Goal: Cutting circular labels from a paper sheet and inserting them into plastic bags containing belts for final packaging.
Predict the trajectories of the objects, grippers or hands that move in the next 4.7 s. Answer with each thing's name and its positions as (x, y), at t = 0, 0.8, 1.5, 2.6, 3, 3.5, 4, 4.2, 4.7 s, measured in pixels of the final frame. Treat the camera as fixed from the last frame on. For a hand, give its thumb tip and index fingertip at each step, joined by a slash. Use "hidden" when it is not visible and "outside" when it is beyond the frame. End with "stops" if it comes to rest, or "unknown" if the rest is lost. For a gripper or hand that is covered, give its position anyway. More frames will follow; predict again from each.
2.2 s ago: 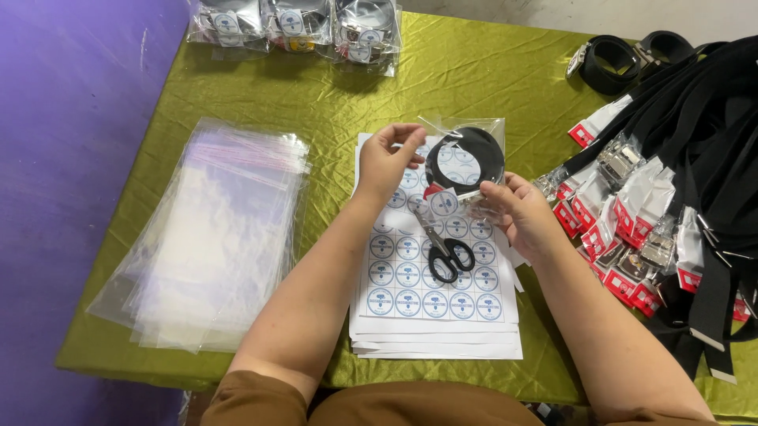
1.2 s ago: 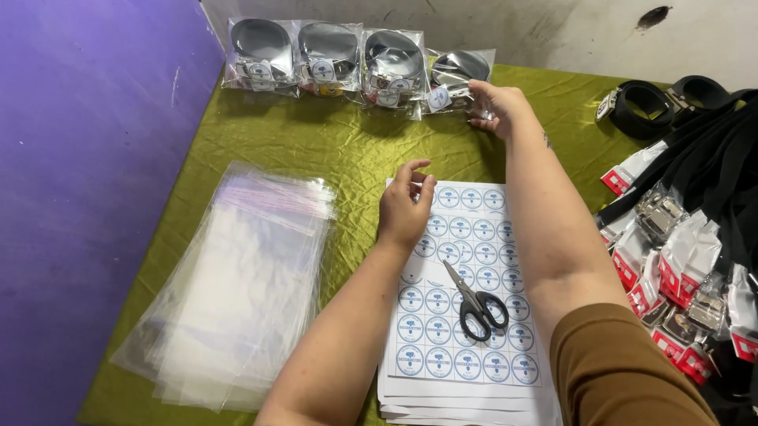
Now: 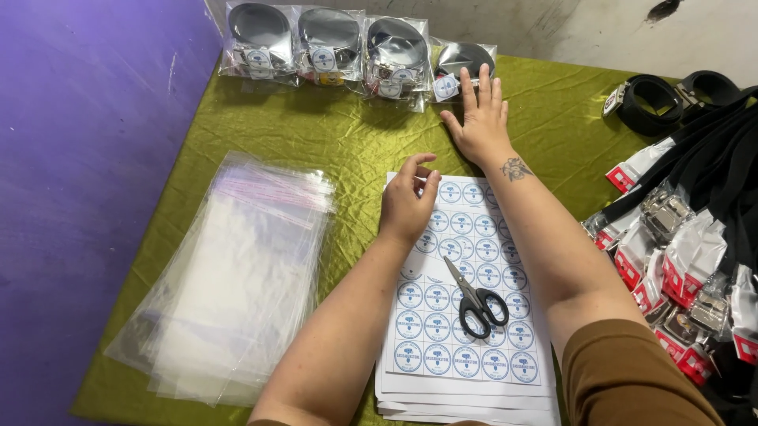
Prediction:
black belt with metal buckle: hidden hidden hidden (679, 181) (620, 228) (591, 241) (595, 244) (593, 246) (565, 249)
left hand: (436, 174)/(436, 161) (440, 179)/(440, 164) (437, 178)/(437, 167) (553, 240)/(553, 205) (492, 226)/(511, 208) (436, 202)/(445, 178) (432, 199)/(448, 184) (430, 198)/(449, 181) (479, 233)/(481, 231)
right hand: (443, 112)/(463, 70) (510, 259)/(514, 212) (683, 210)/(655, 205) (543, 255)/(593, 195) (589, 241)/(598, 222) (620, 248)/(627, 243) (624, 255)/(616, 245) (618, 255)/(610, 242) (534, 261)/(524, 267)

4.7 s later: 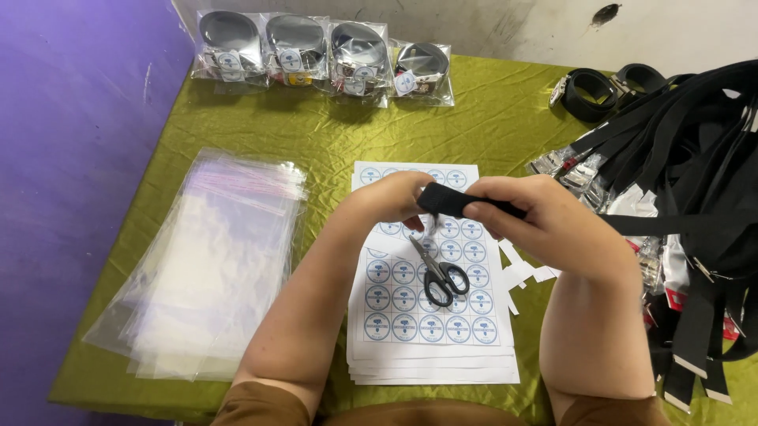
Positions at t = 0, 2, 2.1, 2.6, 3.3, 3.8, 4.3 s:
black belt with metal buckle: (503, 208) (472, 187) (468, 189) (469, 207) (448, 163) (450, 185) (410, 146)
left hand: (435, 206)/(438, 205) (461, 380)/(499, 352) (462, 338)/(493, 320) (479, 146)/(466, 195) (359, 110)/(365, 139) (461, 153)/(423, 185) (308, 77)/(261, 135)
right hand: (469, 212)/(464, 220) (516, 190)/(524, 201) (512, 194)/(521, 205) (474, 208)/(494, 221) (545, 175)/(549, 194) (495, 192)/(504, 206) (549, 171)/(545, 191)

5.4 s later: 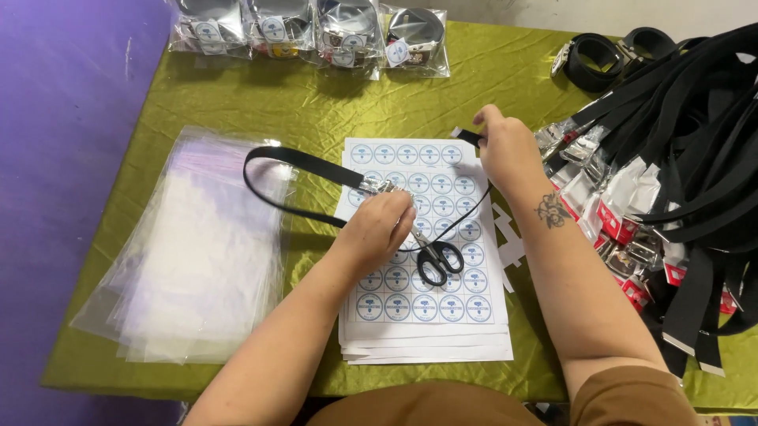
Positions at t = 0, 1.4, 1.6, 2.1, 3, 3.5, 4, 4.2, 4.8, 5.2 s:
black belt with metal buckle: (326, 218) (327, 231) (357, 196) (368, 184) (389, 186) (404, 191) (416, 195) (426, 197) stops
left hand: (416, 209)/(408, 221) (403, 239)/(410, 232) (379, 209)/(382, 202) (381, 203)/(387, 192) (397, 221)/(397, 213) (387, 209)/(388, 202) (400, 220)/(402, 212) (395, 213)/(396, 207) (393, 212)/(393, 206) (387, 211)/(389, 197)
right hand: (484, 145)/(479, 127) (465, 188)/(459, 190) (469, 190)/(463, 197) (460, 195)/(462, 186) (446, 202)/(443, 201) (462, 203)/(456, 201) (458, 202)/(455, 193) (473, 192)/(459, 171) (439, 202)/(433, 195) (453, 209)/(441, 207)

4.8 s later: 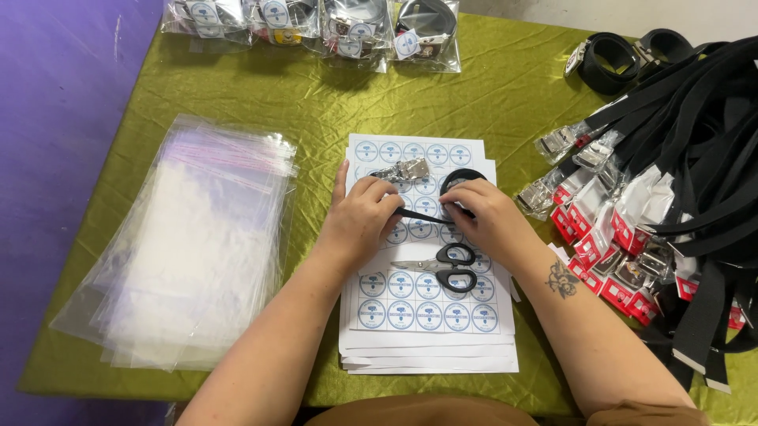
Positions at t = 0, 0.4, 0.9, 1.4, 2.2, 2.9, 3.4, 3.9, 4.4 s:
black belt with metal buckle: (436, 196) (432, 195) (428, 195) (429, 191) (444, 190) (449, 181) stops
left hand: (398, 215)/(398, 208) (392, 213)/(395, 199) (392, 212)/(396, 188) (400, 214)/(407, 185) (418, 227)/(429, 205) (384, 185)/(395, 180) (373, 170)/(373, 213) (264, 196)/(218, 169) (243, 205)/(234, 194)
right hand: (447, 207)/(442, 200) (461, 214)/(449, 212) (462, 209)/(460, 218) (441, 222)/(437, 211) (443, 217)/(443, 199) (446, 214)/(453, 193) (447, 212)/(454, 182) (447, 205)/(453, 181) (447, 202)/(450, 183)

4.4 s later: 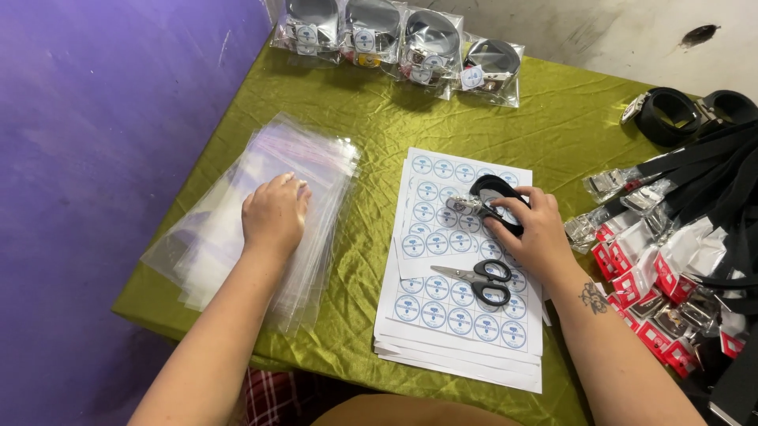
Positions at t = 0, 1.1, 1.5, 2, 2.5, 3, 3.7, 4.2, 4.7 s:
black belt with metal buckle: (493, 202) (508, 198) (499, 204) (507, 197) (504, 201) (501, 201) (497, 203) (481, 202) (479, 213)
clear plastic bag: (278, 207) (417, 139) (423, 155) (416, 149) (418, 154) (443, 143) (418, 142) (416, 138) (424, 137)
left hand: (308, 195)/(302, 185) (417, 195)/(429, 192) (463, 220)/(461, 185) (419, 175)/(424, 160) (410, 187)/(428, 168) (440, 192)/(463, 185) (418, 191)/(435, 182) (415, 185)/(433, 165) (417, 184)/(441, 157)
right hand: (489, 221)/(494, 204) (507, 211)/(519, 191) (496, 216)/(506, 195) (507, 208)/(516, 186) (504, 213)/(515, 187) (509, 212)/(520, 203) (496, 217)/(508, 205) (484, 222)/(479, 198) (494, 223)/(487, 208)

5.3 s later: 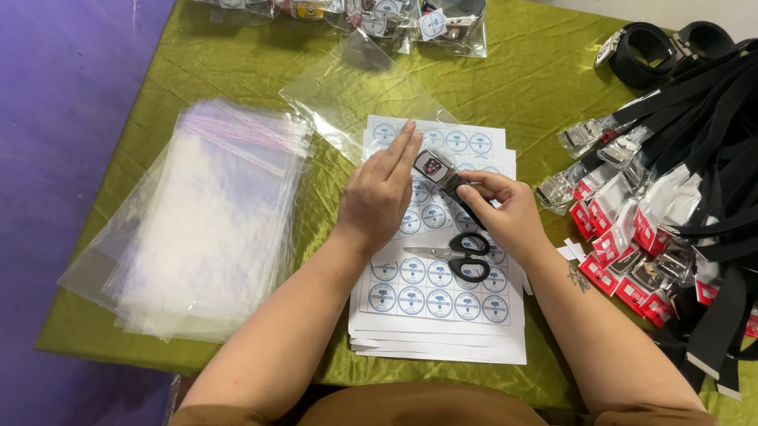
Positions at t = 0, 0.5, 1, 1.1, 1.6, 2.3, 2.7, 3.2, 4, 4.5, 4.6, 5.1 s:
black belt with metal buckle: (450, 183) (457, 188) (460, 192) (462, 191) (465, 181) (459, 188) (463, 175) (443, 195) (439, 185) (423, 153) (430, 152) (451, 147)
clear plastic bag: (367, 104) (391, 113) (393, 105) (396, 98) (393, 109) (406, 101) (426, 107) (358, 125) (414, 162) (401, 126) (402, 115) (432, 112)
left hand: (404, 170)/(421, 135) (405, 173)/(433, 145) (403, 166)/(430, 135) (406, 169)/(437, 139) (410, 176)/(427, 133) (424, 185)/(461, 161) (461, 222)/(469, 175) (312, 115)/(316, 120) (413, 166)/(420, 164) (390, 150)/(404, 126) (407, 160)/(412, 125) (452, 198)/(436, 139)
right hand: (464, 189)/(457, 173) (465, 183)/(456, 171) (475, 185)/(460, 175) (478, 181)/(464, 174) (488, 177)/(473, 172) (470, 185)/(476, 163) (471, 186)/(478, 153) (456, 207)/(449, 182) (429, 216)/(479, 153) (456, 202)/(447, 184) (460, 199)/(451, 179) (466, 202)/(457, 191)

